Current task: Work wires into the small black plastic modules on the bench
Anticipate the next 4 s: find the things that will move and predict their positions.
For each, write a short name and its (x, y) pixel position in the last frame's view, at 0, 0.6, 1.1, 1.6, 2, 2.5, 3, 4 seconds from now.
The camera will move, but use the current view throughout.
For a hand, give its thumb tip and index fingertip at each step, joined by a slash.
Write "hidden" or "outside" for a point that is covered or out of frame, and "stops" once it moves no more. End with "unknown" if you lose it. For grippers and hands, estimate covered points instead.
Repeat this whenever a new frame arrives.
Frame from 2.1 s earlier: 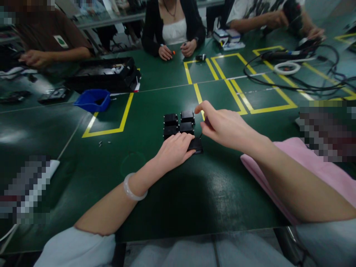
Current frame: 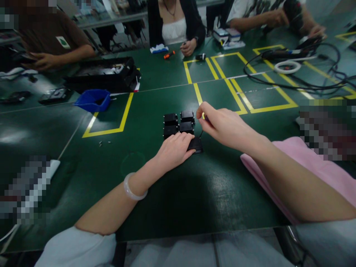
right hand: (200, 120)/(198, 118) (199, 123)/(202, 121) (201, 122)/(204, 119) (199, 122)/(204, 122) (199, 122)/(201, 119) (200, 119)/(202, 119) (201, 121)/(200, 117) (202, 121)/(200, 116)

